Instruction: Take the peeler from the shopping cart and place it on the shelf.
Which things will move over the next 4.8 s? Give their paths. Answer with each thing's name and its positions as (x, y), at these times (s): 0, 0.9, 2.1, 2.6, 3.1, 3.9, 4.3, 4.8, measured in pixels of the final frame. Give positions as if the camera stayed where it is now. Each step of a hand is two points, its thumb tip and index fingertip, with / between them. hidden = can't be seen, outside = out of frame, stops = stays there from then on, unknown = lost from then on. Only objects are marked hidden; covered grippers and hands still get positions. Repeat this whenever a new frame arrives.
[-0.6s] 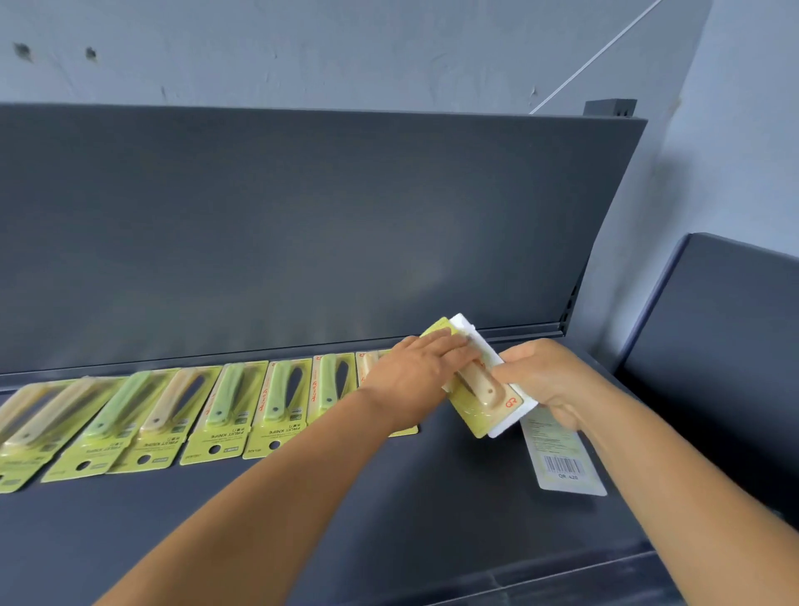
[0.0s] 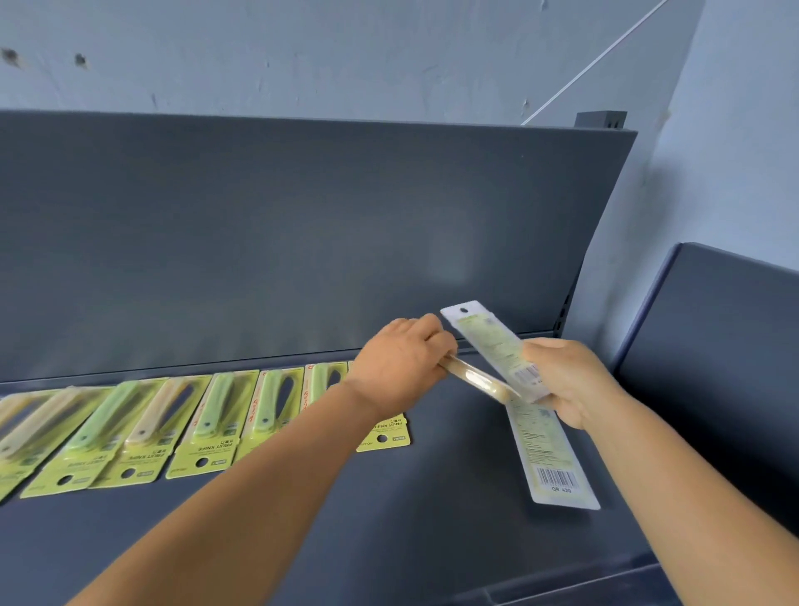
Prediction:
beige peeler in yellow blister pack: (472, 376) (415, 386) stops
green peeler in yellow blister pack: (496, 350) (448, 345) (468, 377) (466, 391) stops
green peeler in yellow blister pack: (549, 452) (549, 452) (549, 452) (549, 452) (548, 447) (523, 389) (525, 344) (516, 363)
left hand: (453, 356)/(456, 343) (449, 352)/(433, 328) (434, 382)/(431, 363) (438, 414)/(426, 376) (484, 422)/(480, 387) (481, 419)/(475, 377) (534, 365)/(489, 326) (501, 348)/(479, 325)
right hand: (520, 358)/(506, 357) (488, 360)/(480, 354) (506, 375)/(546, 339) (495, 375)/(470, 355) (492, 455)/(515, 403) (527, 379)/(529, 360) (531, 359)/(519, 333) (515, 397)/(504, 324)

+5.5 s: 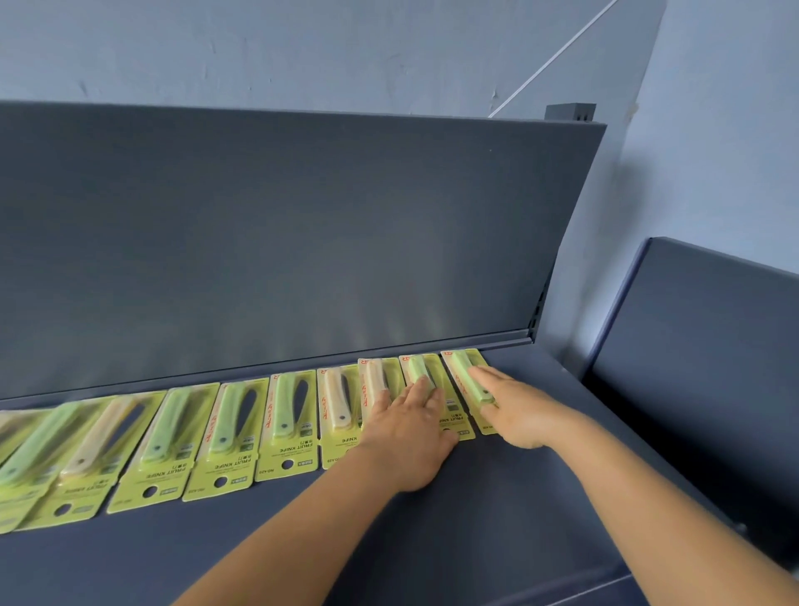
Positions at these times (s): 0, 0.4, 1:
left hand: (454, 424)/(439, 378) (413, 430)/(394, 375) (387, 433)/(369, 382)
right hand: (484, 400)/(466, 358) (419, 428)/(411, 372) (402, 432)/(387, 386)

